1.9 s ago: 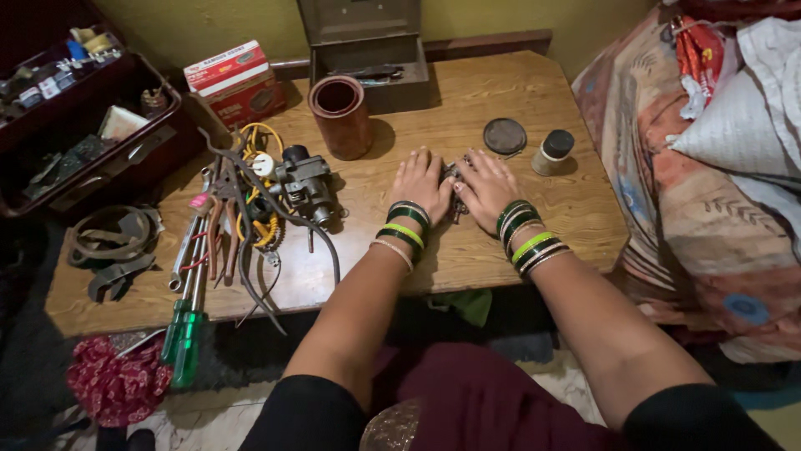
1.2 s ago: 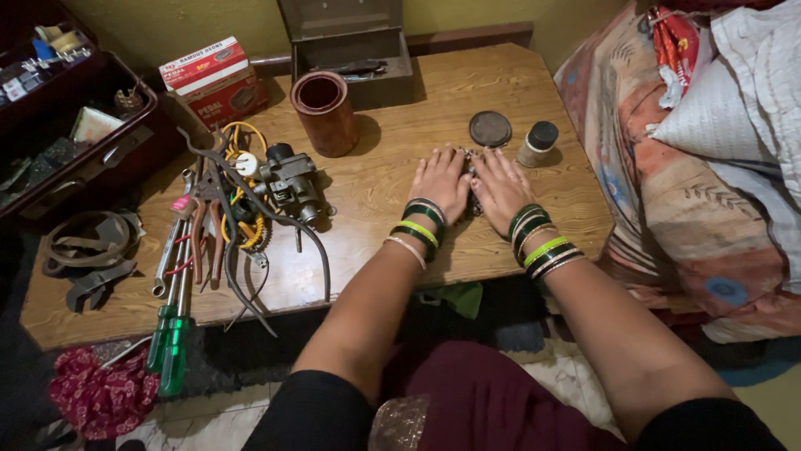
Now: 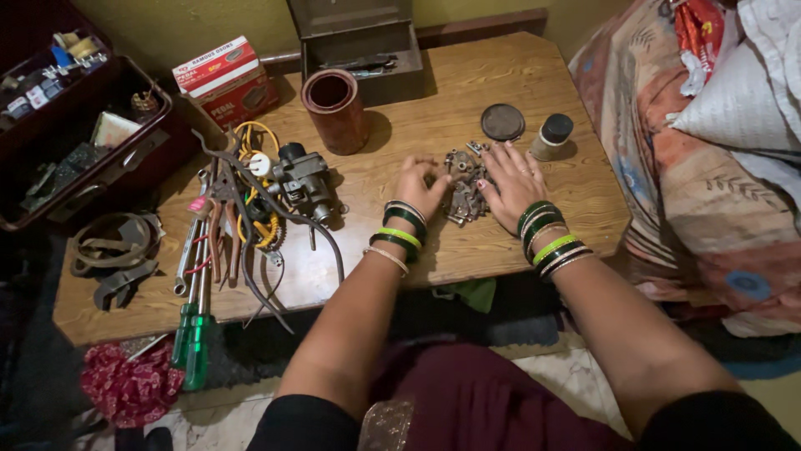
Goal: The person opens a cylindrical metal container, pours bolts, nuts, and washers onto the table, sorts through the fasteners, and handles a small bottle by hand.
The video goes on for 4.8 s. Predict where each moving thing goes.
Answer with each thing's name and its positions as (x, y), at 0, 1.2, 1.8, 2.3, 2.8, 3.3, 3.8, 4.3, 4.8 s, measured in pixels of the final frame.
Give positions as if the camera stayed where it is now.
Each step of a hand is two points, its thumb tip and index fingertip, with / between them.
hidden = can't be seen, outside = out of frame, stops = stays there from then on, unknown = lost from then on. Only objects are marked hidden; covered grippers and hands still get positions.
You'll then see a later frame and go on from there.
thick dark bolt: (432, 174) (404, 152) hidden hidden hidden hidden hidden hidden hidden
left hand: (450, 178)/(440, 174) (392, 153)/(385, 147) (426, 168)/(418, 167) (427, 154)/(420, 150) (440, 159)/(434, 158) (403, 148)/(394, 144) (412, 148)/(400, 142) (442, 149)/(434, 141) (404, 133)/(406, 126)
right hand: (482, 184)/(485, 151) (461, 183)/(466, 151) (460, 183)/(464, 150) (462, 178)/(467, 144) (479, 140)/(483, 135) (413, 146)/(416, 139) (429, 140)/(428, 130) (483, 145)/(486, 140) (436, 134)/(432, 129)

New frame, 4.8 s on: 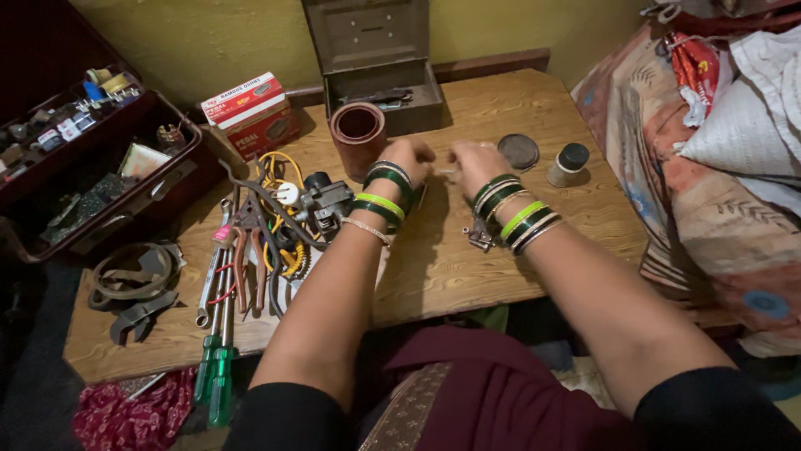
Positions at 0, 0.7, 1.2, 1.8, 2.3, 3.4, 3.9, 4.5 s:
short silver bolt: hidden hidden hidden (494, 168) (444, 177) hidden (434, 195) (434, 195)
left hand: (427, 163)/(428, 156) (403, 174)/(398, 172) (441, 172)/(436, 167) (444, 169)/(445, 166) (446, 175)/(438, 169) (486, 196)/(485, 190) (487, 191)/(484, 189) (457, 160)/(445, 169)
right hand: (459, 163)/(455, 159) (461, 164)/(463, 157) (520, 178)/(508, 176) (500, 170)/(502, 160) (449, 188)/(447, 191) (514, 173)/(516, 179) (518, 182)/(524, 180) (506, 180)/(512, 183)

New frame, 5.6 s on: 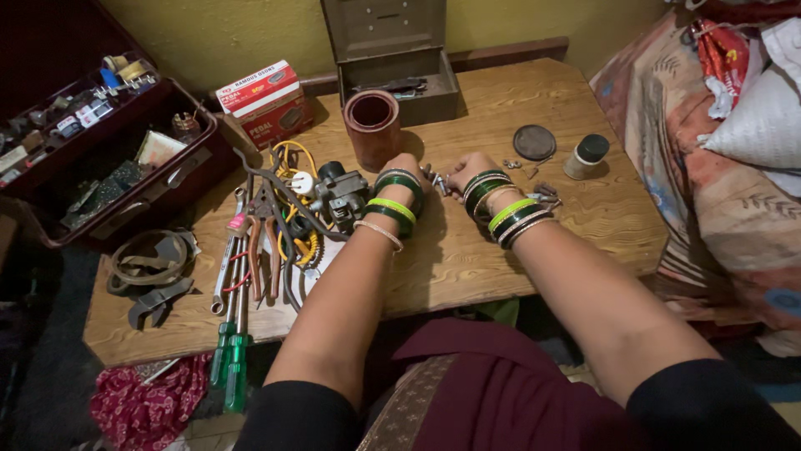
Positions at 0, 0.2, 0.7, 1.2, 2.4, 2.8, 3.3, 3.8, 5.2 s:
left hand: (432, 174)/(412, 177) (428, 184)/(408, 178) (482, 198)/(467, 191) (485, 238)/(490, 228) (425, 181)/(401, 184) (426, 191)/(405, 182) (478, 166)/(472, 161) (501, 189)/(495, 183) (516, 160)/(511, 172)
right hand: (446, 178)/(450, 183) (458, 171)/(456, 175) (521, 170)/(523, 175) (508, 200)/(506, 195) (443, 185)/(450, 182) (432, 182)/(441, 180) (528, 158)/(534, 161) (522, 181)/(530, 182) (548, 157)/(545, 161)

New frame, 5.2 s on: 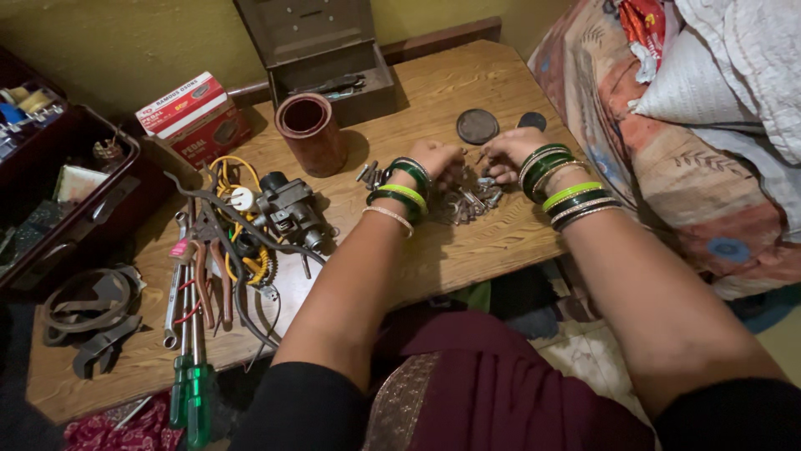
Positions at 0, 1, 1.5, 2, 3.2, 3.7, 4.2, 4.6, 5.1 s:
left hand: (460, 154)/(458, 166) (435, 152)/(427, 158) (444, 165)/(441, 162) (439, 160)/(436, 158) (398, 138)/(395, 146) (375, 171)/(361, 163) (369, 175)/(367, 168) (388, 169)/(372, 159) (474, 174)/(465, 164)
right hand: (490, 148)/(487, 151) (442, 160)/(442, 162) (448, 162)/(448, 163) (452, 167)/(449, 165) (444, 166)/(440, 166) (387, 177)/(383, 176) (388, 173)/(380, 170) (451, 142)/(450, 147) (481, 162)/(477, 157)

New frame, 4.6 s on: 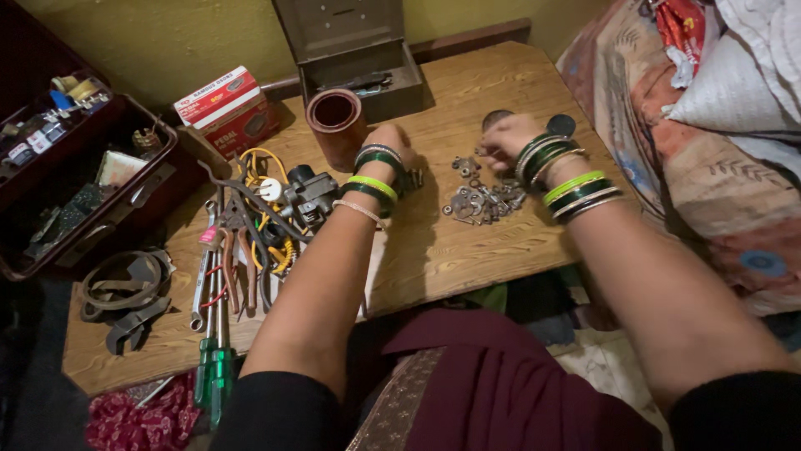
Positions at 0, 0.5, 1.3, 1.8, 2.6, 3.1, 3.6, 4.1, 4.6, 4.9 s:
left hand: (416, 164)/(400, 153) (501, 172)/(492, 163) (507, 175)/(509, 166) (464, 135)/(464, 131) (403, 157)/(399, 153) (399, 165)/(405, 153) (412, 147)/(413, 136) (494, 164)/(496, 157) (501, 179)/(498, 172) (524, 195)/(510, 185)
right hand: (481, 139)/(479, 144) (509, 160)/(505, 156) (527, 150)/(524, 148) (516, 164)/(509, 161) (418, 156)/(420, 154) (422, 156)/(415, 153) (450, 137)/(448, 133) (519, 180)/(515, 172) (519, 177)/(512, 173) (519, 157)/(514, 153)

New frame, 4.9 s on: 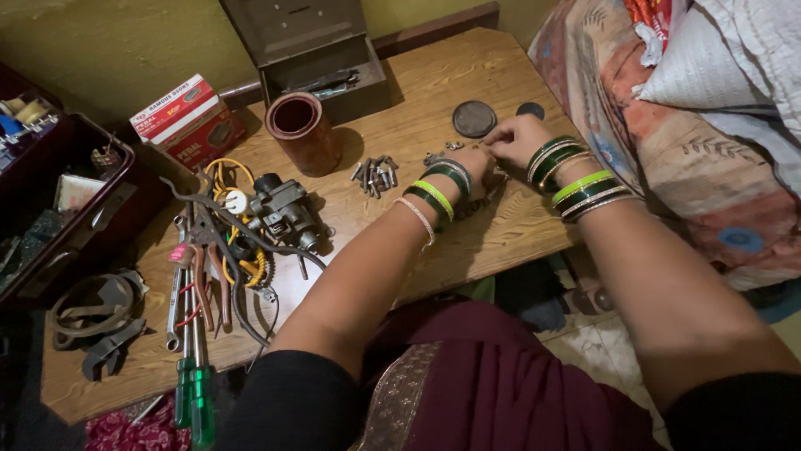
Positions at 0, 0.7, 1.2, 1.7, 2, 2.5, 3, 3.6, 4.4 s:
left hand: (499, 187)/(485, 176) (500, 180)/(487, 173) (467, 159)/(449, 153) (383, 170)/(353, 164) (374, 169)/(363, 167) (353, 137)/(364, 144) (360, 165)/(364, 156) (355, 165)/(363, 150) (425, 157)/(429, 150)
right hand: (492, 147)/(487, 143) (494, 128)/(491, 128) (473, 125)/(470, 124) (387, 159)/(389, 163) (384, 161)/(380, 162) (397, 151)/(393, 153) (411, 148)/(412, 144) (435, 138)/(433, 135) (473, 143)/(473, 136)

